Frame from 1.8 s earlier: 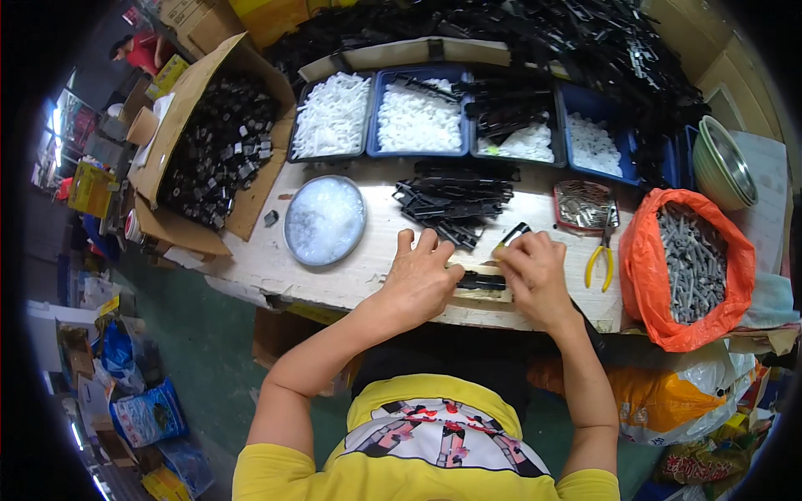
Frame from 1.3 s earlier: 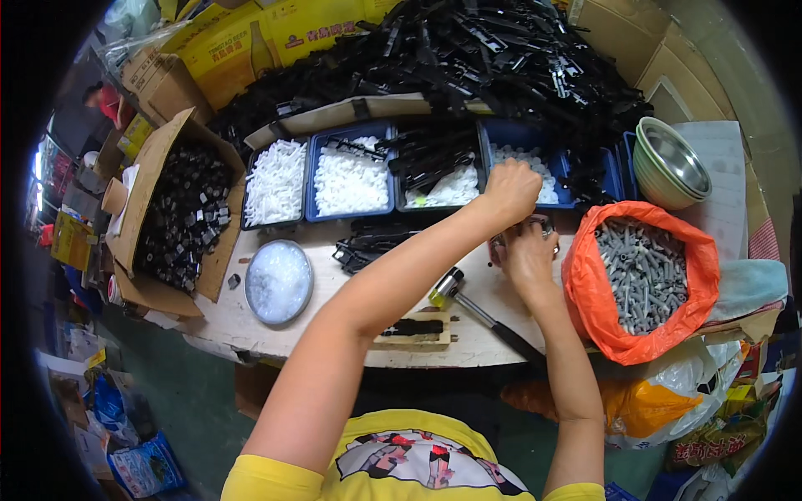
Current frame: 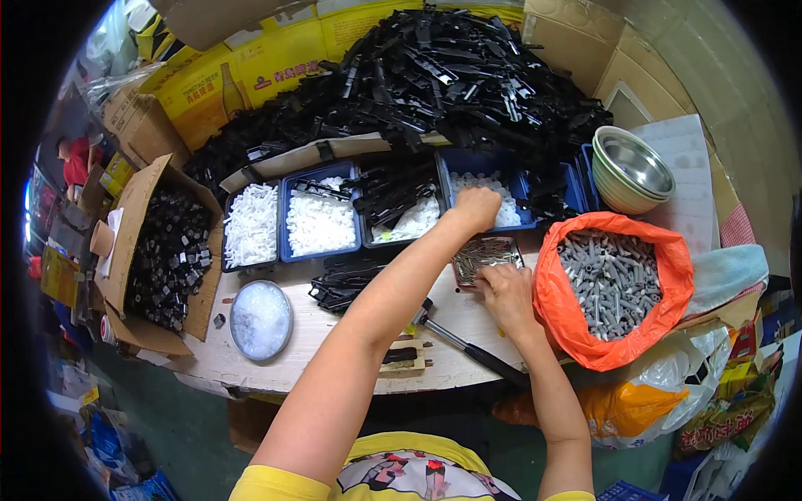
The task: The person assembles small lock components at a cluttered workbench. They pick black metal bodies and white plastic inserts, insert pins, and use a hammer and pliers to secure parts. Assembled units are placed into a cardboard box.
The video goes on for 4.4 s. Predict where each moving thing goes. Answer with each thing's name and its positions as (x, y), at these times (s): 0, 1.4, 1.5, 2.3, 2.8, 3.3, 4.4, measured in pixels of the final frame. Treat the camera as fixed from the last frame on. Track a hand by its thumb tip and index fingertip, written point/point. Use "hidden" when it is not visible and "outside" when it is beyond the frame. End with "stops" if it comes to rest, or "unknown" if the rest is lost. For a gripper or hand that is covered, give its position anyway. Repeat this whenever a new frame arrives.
small white plastic insert: hidden (424, 334) (419, 338) (376, 347) (373, 346) (383, 350) hidden
small metal spring pin: hidden (431, 327) (425, 330) (378, 340) (376, 348) (386, 353) hidden
left hand: (486, 215)/(487, 212) (418, 339)/(430, 327) (413, 341)/(423, 331) (363, 346)/(380, 338) (363, 349)/(375, 337) (380, 361)/(377, 356) (384, 360)/(381, 353)
right hand: (478, 283)/(480, 280) (437, 322)/(438, 321) (430, 324)/(433, 323) (388, 354)/(370, 337) (383, 354)/(379, 350) (395, 356)/(393, 352) (509, 241)/(523, 238)

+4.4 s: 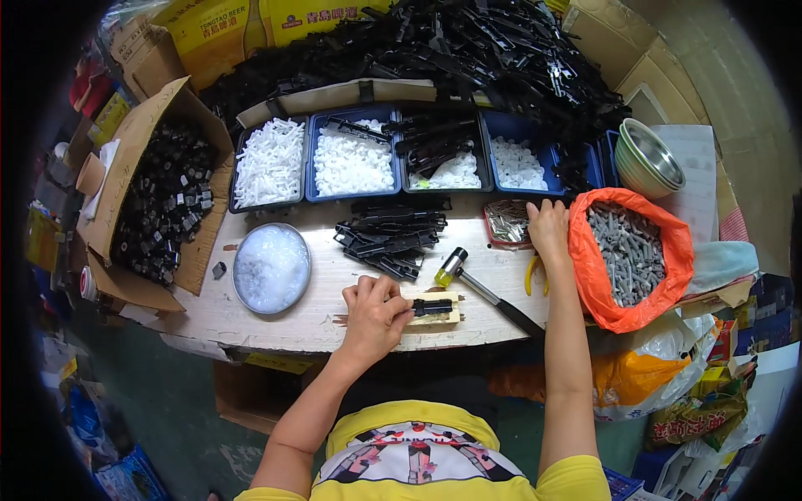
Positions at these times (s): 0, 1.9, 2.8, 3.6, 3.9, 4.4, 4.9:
left hand: (408, 316)/(407, 308) (408, 317)/(408, 307) (410, 316)/(410, 307) (409, 316)/(408, 306) (411, 315)/(411, 305) (413, 315)/(411, 307) (279, 152)/(268, 140)
right hand: (530, 207)/(541, 206) (545, 214)/(539, 205) (554, 211)/(551, 210) (552, 217)/(546, 213) (552, 214)/(552, 212) (562, 164)/(572, 151) (620, 259)/(629, 252)

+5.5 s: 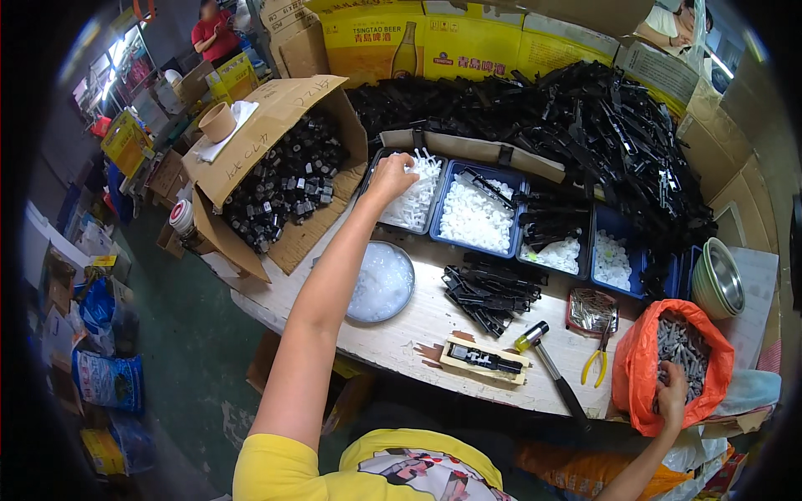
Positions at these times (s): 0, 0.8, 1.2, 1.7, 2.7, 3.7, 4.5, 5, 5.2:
white plastic rod: (411, 168) (383, 224) (345, 266) (349, 270) (454, 353) (489, 360) stops
grey plastic tube: hidden hidden hidden (603, 346) (472, 357) (508, 365) (503, 363) stops
left hand: (409, 177)/(410, 167) (375, 218)/(375, 213) (344, 269)/(342, 266) (343, 269)/(344, 268) (448, 360)/(452, 352) (482, 365)/(486, 347) (484, 366)/(486, 349) (478, 365)/(486, 359) (477, 365)/(486, 360)
right hand: (661, 383)/(663, 370) (673, 372)/(677, 365) (684, 353)/(691, 343) (607, 356)/(610, 347) (487, 372)/(486, 359) (523, 376)/(525, 365) (516, 371)/(517, 360) (524, 374)/(516, 363) (527, 378)/(515, 366)

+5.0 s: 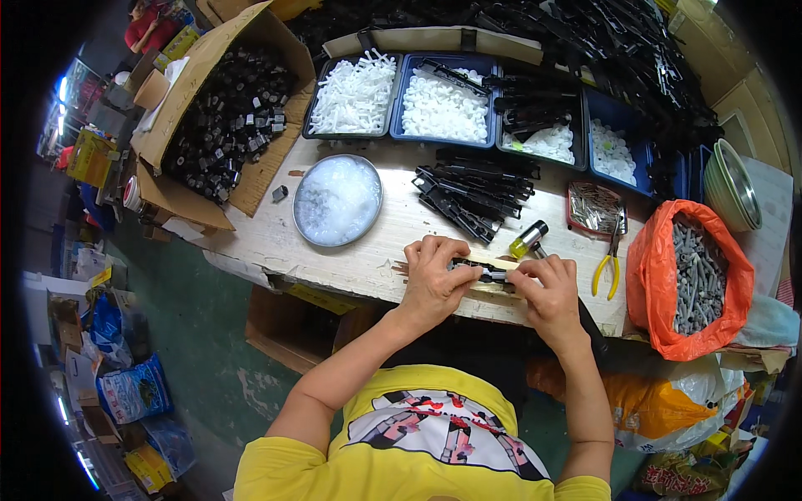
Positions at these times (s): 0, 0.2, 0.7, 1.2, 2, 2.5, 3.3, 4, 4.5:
hammer with yellow face and black handle: (564, 287) (564, 287) (564, 287) (564, 287) (564, 287) (564, 287) (559, 314) (545, 313) (536, 284)
black lock body: (489, 273) (489, 273) (489, 273) (489, 273) (489, 273) (489, 273) (483, 275) (478, 274) (465, 272)
black lock cover plate: hidden hidden hidden (453, 204) (471, 266) (463, 265) (485, 270) (480, 269) (468, 266)
left hand: (471, 281)/(479, 272) (469, 280)/(480, 274) (471, 282)/(480, 274) (471, 283)/(477, 277) (437, 281)/(434, 257) (437, 279)/(434, 253) (440, 279)/(480, 277) (441, 271)/(477, 246) (447, 274)/(450, 227)
right hand: (525, 287)/(514, 275) (529, 291)/(513, 278) (524, 291)/(514, 282) (452, 219)/(454, 208) (486, 282)/(491, 257) (468, 281)/(471, 259) (552, 296)/(554, 277) (524, 299)/(530, 288) (493, 260)/(501, 254)

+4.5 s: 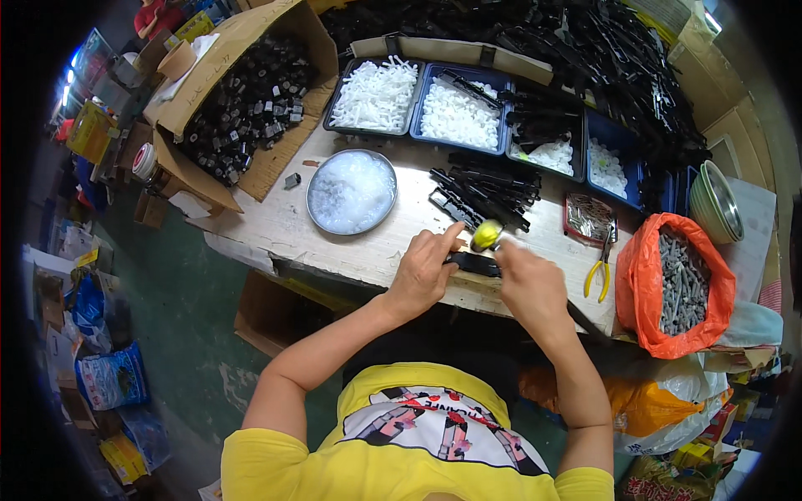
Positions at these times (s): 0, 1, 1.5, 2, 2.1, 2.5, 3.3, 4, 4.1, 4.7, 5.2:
hammer with yellow face and black handle: (539, 278) (570, 294) stops
yellow-handled pliers: (601, 263) (603, 259) (569, 282) (496, 301) (498, 301) (490, 304) (593, 267) (602, 264) stops
black lock body: (474, 266) (499, 261) (459, 275) (443, 279) (440, 279) (440, 283) hidden hidden hidden hidden hidden
black lock cover plate: (474, 263) (496, 260) (456, 274) (443, 277) (440, 277) (440, 281) hidden hidden hidden hidden hidden
black lock body: (471, 89) (471, 89) (471, 89) (471, 89) (471, 89) (471, 89) (471, 89) (471, 89) (471, 89) (474, 93) (453, 99)
small grey metal block: (292, 180) (292, 180) (292, 180) (292, 180) (292, 180) (292, 180) (292, 180) (289, 183) (284, 189) (288, 218) (277, 221)
left hand: (452, 270)/(460, 225) (480, 273)/(498, 248) (468, 262)/(473, 244) (457, 280)/(462, 263) (456, 281)/(461, 264) (458, 284)/(453, 268) (304, 290)/(295, 280) (305, 185)/(301, 184) (298, 190)/(298, 186) (301, 221)/(293, 206) (290, 235)/(286, 218)
right hand: (498, 258)/(504, 253) (590, 273)/(603, 263) (555, 282)/(562, 283) (490, 316)/(499, 305) (492, 316)/(500, 306) (483, 319)/(494, 309) (583, 269)/(591, 275) (558, 207)/(562, 204) (545, 193)/(549, 189) (505, 115)/(502, 110) (463, 118)/(460, 108)

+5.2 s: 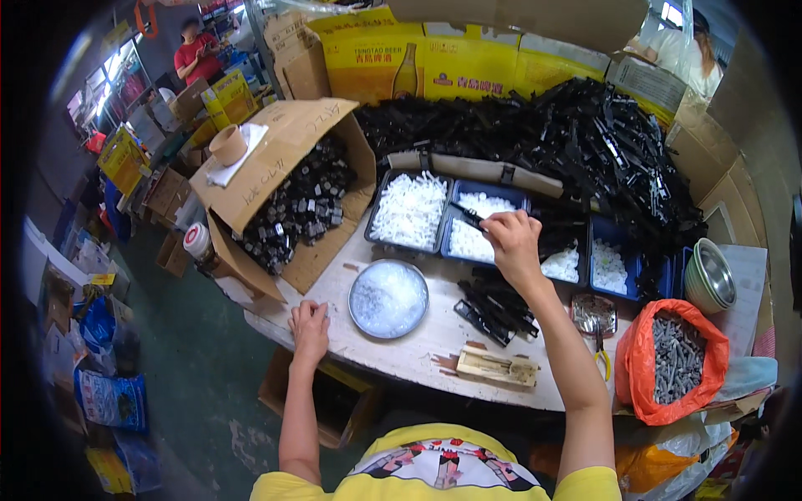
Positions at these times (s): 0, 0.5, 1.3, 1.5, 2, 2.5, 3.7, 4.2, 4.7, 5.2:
black lock body: (480, 220) (492, 365) (501, 366) (502, 364) (512, 365) (512, 365) (512, 365) (512, 365) (512, 365) hidden
small grey metal block: (317, 311) (408, 337) (474, 360) (476, 360) (472, 359) (472, 359) (472, 359) hidden hidden hidden
small white plastic insert: hidden hidden hidden hidden hidden hidden (490, 288) (500, 354) (496, 356) (494, 360)
small metal spring pin: hidden hidden hidden hidden hidden hidden (577, 322) (508, 345) (500, 351) (496, 358)
left hand: (327, 323)/(324, 307) (406, 344)/(406, 333) (469, 361)/(469, 354) (469, 358)/(467, 354) (477, 283)/(472, 272) (487, 241)/(479, 236) (486, 289)/(493, 279) (499, 360)/(506, 316) (494, 363)/(498, 331) (492, 364)/(497, 352)
right hand: (488, 236)/(485, 227) (514, 377)/(503, 368) (509, 380)/(497, 371) (509, 381)/(499, 370) (564, 375)/(572, 362) (588, 319)/(589, 318) (581, 324)/(580, 323) (511, 347)/(510, 345) (503, 352)/(501, 347) (497, 361)/(499, 354)

